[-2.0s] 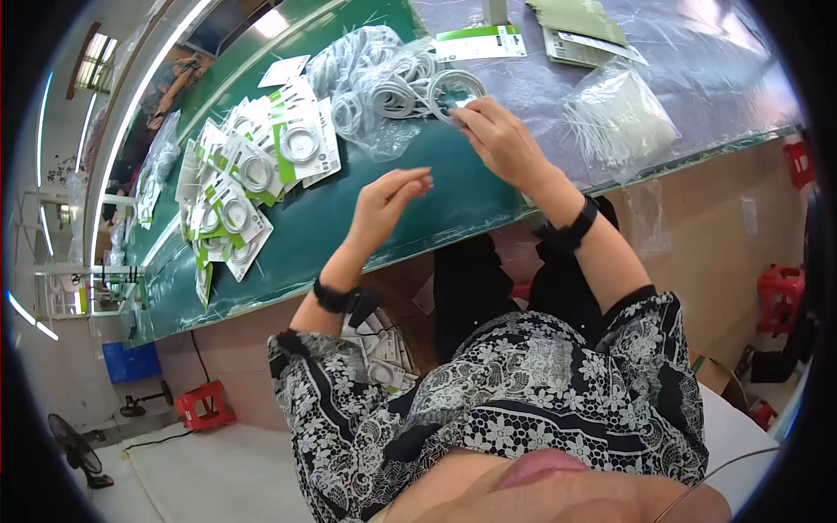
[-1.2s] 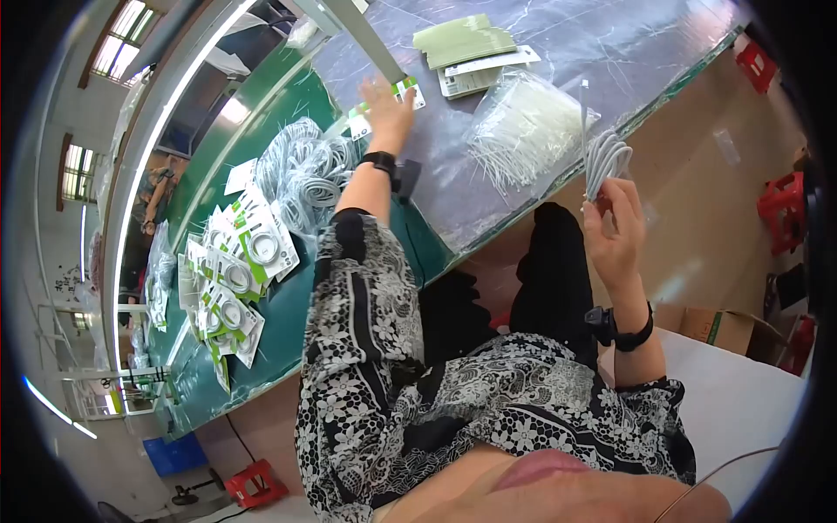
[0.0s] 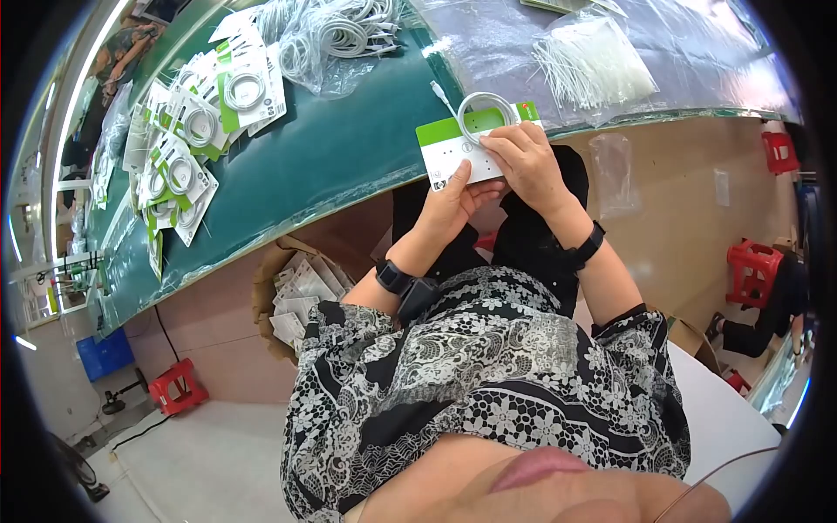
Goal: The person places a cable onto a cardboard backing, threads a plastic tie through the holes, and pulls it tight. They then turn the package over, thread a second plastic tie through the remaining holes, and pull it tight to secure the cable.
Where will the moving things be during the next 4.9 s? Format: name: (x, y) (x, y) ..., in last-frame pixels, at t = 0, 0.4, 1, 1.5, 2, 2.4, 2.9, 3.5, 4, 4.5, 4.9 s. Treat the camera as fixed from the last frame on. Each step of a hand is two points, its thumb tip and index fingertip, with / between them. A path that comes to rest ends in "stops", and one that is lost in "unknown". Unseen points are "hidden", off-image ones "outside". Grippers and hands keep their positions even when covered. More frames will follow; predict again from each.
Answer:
coiled white USB cable: (484, 118) (558, 132) (471, 149) (496, 155) (495, 161) (490, 173) (495, 167) (492, 162) (480, 157) (460, 148) (420, 106)
green and white backing card: (477, 144) (471, 151) (481, 157) (513, 174) (519, 182) (518, 183) (514, 182) (511, 175) (503, 171) (490, 163) (450, 101)
left hand: (463, 161)/(482, 154) (461, 172)/(479, 165) (460, 157)/(475, 157) (483, 178)/(497, 177) (494, 180)/(499, 176) (489, 180)/(496, 176) (494, 182)/(497, 174) (476, 174)/(484, 166) (479, 175)/(479, 165) (458, 167)/(459, 156) (404, 137)/(419, 132)
right hand: (494, 152)/(488, 142) (571, 98)/(558, 89) (500, 182)/(491, 166) (513, 186)/(511, 178) (516, 188)/(525, 180) (511, 198)/(519, 191) (520, 189)/(513, 177) (522, 185)/(519, 185) (528, 178)/(529, 176) (532, 71)/(526, 67) (502, 73)/(500, 69)

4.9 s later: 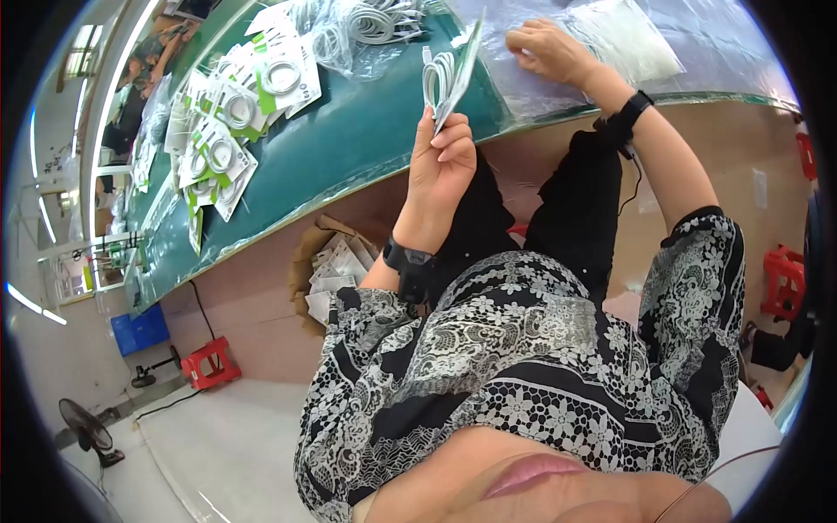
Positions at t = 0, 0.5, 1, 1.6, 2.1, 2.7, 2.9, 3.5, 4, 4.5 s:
coiled white USB cable: (438, 81) hidden hidden (406, 67) (400, 71) (403, 77) (412, 78) (455, 82) (467, 89) (491, 97)
green and white backing card: (460, 72) (412, 55) (416, 58) (416, 59) (411, 63) (416, 64) (431, 65) (497, 81) (497, 95) (501, 97)
white plastic zip tie: hidden hidden hidden (441, 116) (437, 119) (439, 120) (463, 133) (517, 167) (503, 175) (507, 180)
left hand: (425, 110)/(438, 105) (413, 93)/(423, 88) (413, 97)/(428, 90) (409, 102)/(420, 97) (404, 108)/(419, 100) (404, 109)/(421, 106) (415, 111)/(428, 108) (440, 110)/(476, 101) (467, 117)/(479, 101) (483, 127)/(489, 108)
right hand: (522, 51)/(519, 47) (479, 113)/(477, 107) (474, 113)/(470, 109) (469, 116)/(476, 116) (467, 122)/(473, 123) (465, 121)/(471, 120) (460, 123)/(458, 118) (511, 121)/(511, 98) (526, 159)/(513, 149) (519, 138)/(518, 140)

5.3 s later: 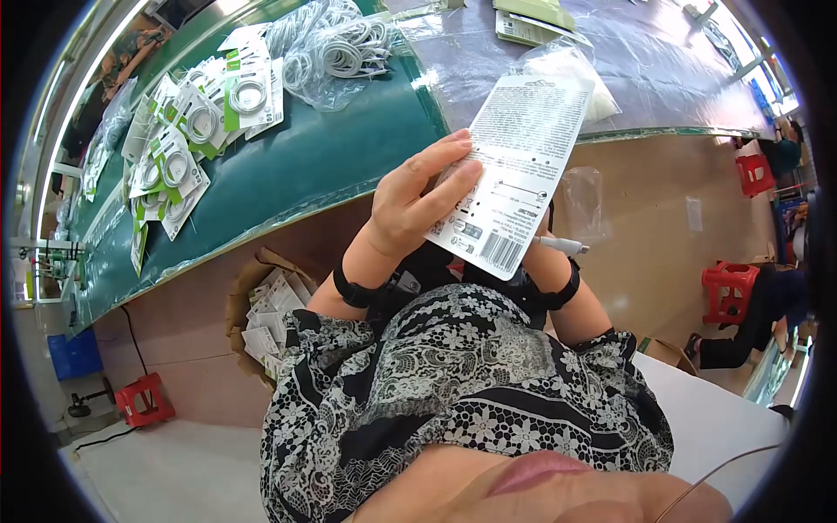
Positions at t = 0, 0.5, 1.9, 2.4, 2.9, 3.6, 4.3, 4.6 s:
coiled white USB cable: hidden hidden (478, 147) (480, 153) (494, 170) (474, 149) (473, 158) (478, 164)
green and white backing card: (513, 173) (528, 195) (475, 138) (472, 142) (488, 159) (467, 143) (484, 155) (488, 160)
left hand: (470, 186)/(478, 161) (491, 207)/(491, 182) (462, 164)/(459, 147) (463, 169)/(457, 152) (474, 186)/(464, 169) (463, 171)/(456, 159) (463, 179)/(466, 162) (469, 186)/(471, 169)
right hand: (474, 187)/(479, 154) (482, 233)/(466, 195) (494, 178)/(499, 175) (497, 175)/(501, 169) (499, 173)/(502, 161) (490, 169)/(492, 161) (487, 190)/(493, 160) (486, 191)/(491, 169)

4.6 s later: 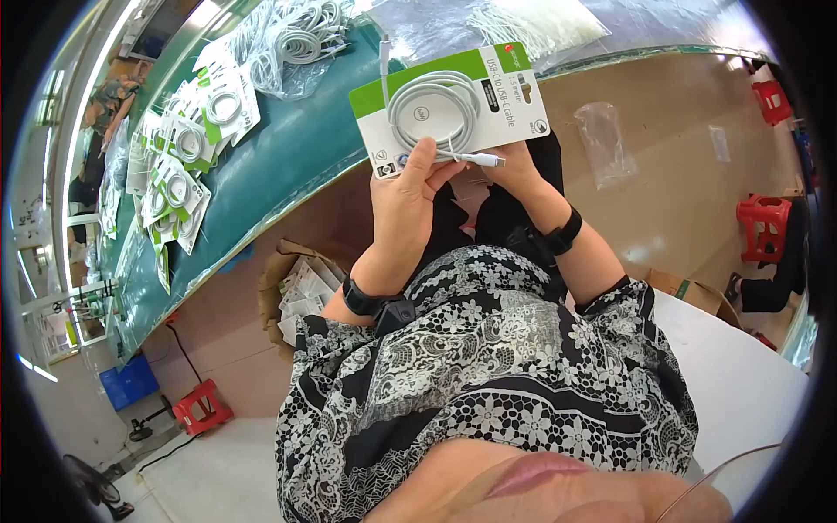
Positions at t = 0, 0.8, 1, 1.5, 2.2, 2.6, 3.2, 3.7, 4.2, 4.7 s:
coiled white USB cable: (433, 115) (438, 115) (434, 111) (437, 118) (435, 121) (441, 132) (449, 144) (455, 131) (434, 127) (432, 138)
green and white backing card: (450, 109) (439, 115) (437, 113) (444, 123) (440, 124) (451, 133) (461, 146) (451, 131) (430, 131) (443, 139)
white plastic zip tie: (451, 149) (476, 166) (472, 170) (467, 179) (468, 179) (454, 163) (453, 174) (457, 162) hidden hidden
left hand: (426, 141)/(429, 123) (435, 153)/(431, 124) (433, 150)/(431, 126) (434, 154)/(438, 134) (429, 149)/(425, 127) (432, 165)/(428, 139) (432, 177)/(432, 148) (445, 157)/(439, 131) (443, 156)/(428, 131) (445, 164)/(435, 137)
right hand: (462, 142)/(461, 117) (475, 147)/(463, 132) (478, 147)/(460, 139) (476, 159)/(460, 150) (480, 149)/(468, 136) (476, 156)/(475, 124) (474, 180)/(456, 170) (480, 119)/(479, 92) (460, 122)/(447, 78) (452, 126)/(428, 102)

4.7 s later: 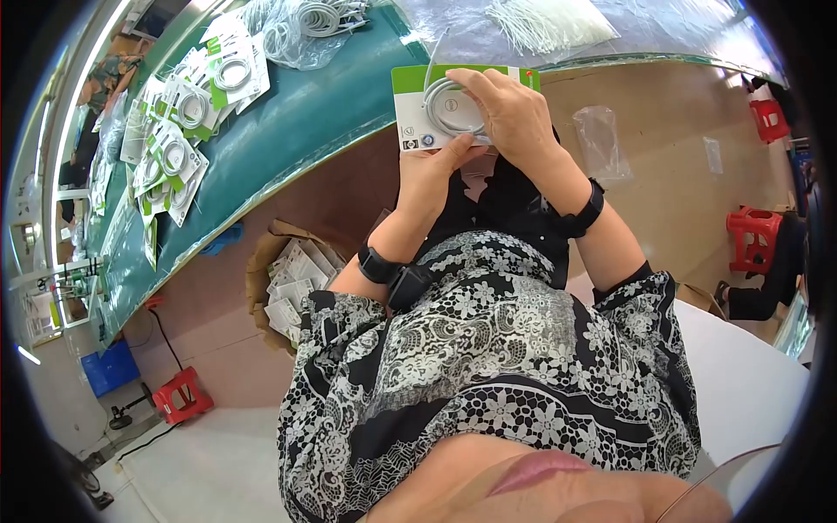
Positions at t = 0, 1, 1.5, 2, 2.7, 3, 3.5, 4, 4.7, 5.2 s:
coiled white USB cable: (455, 107) (516, 143) (511, 86) (501, 97) (490, 110) (491, 120) (509, 106) (514, 156) (516, 163) (506, 153)
green and white backing card: (466, 109) (504, 124) (493, 83) (494, 89) (487, 102) (488, 111) (492, 113) (508, 171) (511, 177) (501, 167)
left hand: (465, 133)/(456, 108) (472, 120)/(497, 117) (462, 84)/(504, 84) (482, 105)/(498, 96) (469, 92)/(487, 87) (470, 99)/(489, 97) (408, 118)/(469, 106) (501, 143)/(506, 143) (506, 165)/(510, 159) (493, 160)/(494, 147)
right hand: (476, 97)/(457, 71) (502, 63)/(487, 38) (526, 127)/(522, 104) (522, 158)/(513, 146) (519, 176)/(524, 171) (522, 189)/(527, 183) (576, 115)/(575, 114) (567, 115)/(562, 117) (542, 97)/(533, 104) (551, 91)/(541, 95)

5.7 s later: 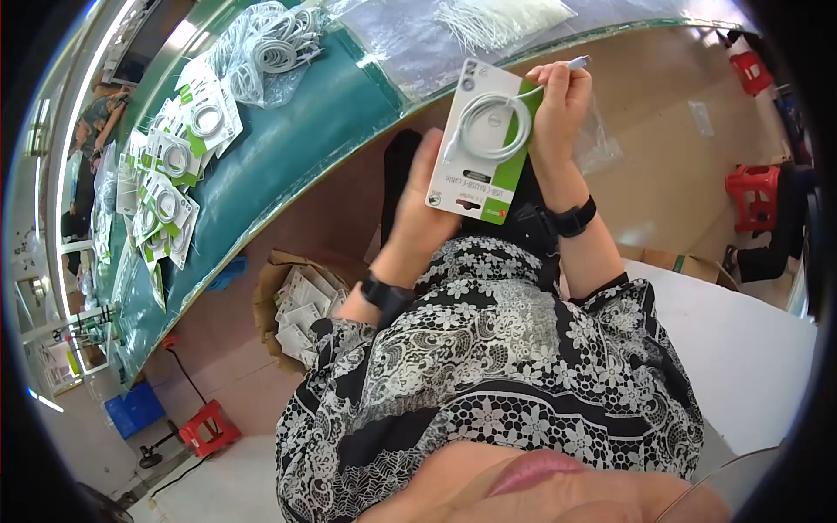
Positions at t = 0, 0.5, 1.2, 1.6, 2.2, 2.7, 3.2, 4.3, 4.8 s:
coiled white USB cable: (494, 127) (464, 107) (445, 93) (452, 100) (471, 121) (463, 120) (454, 114) (417, 112) (407, 100)
green and white backing card: (485, 141) (454, 127) (427, 104) (436, 113) (447, 130) (438, 136) (437, 123) (399, 120) (386, 106)
left hand: (412, 145)/(438, 124) (487, 176)/(487, 135) (418, 129)/(444, 104) (443, 132)/(450, 113) (463, 144)/(457, 123) (448, 142)/(451, 126) (439, 135)/(443, 117) (394, 134)/(393, 116) (379, 120)/(373, 103)
right hand: (557, 67)/(552, 73) (540, 63)/(546, 65) (467, 124)/(454, 121) (472, 134)/(457, 128) (486, 103)/(479, 87) (473, 108)/(458, 89) (474, 135)/(466, 125) (460, 29)/(464, 24) (456, 22)/(452, 22)

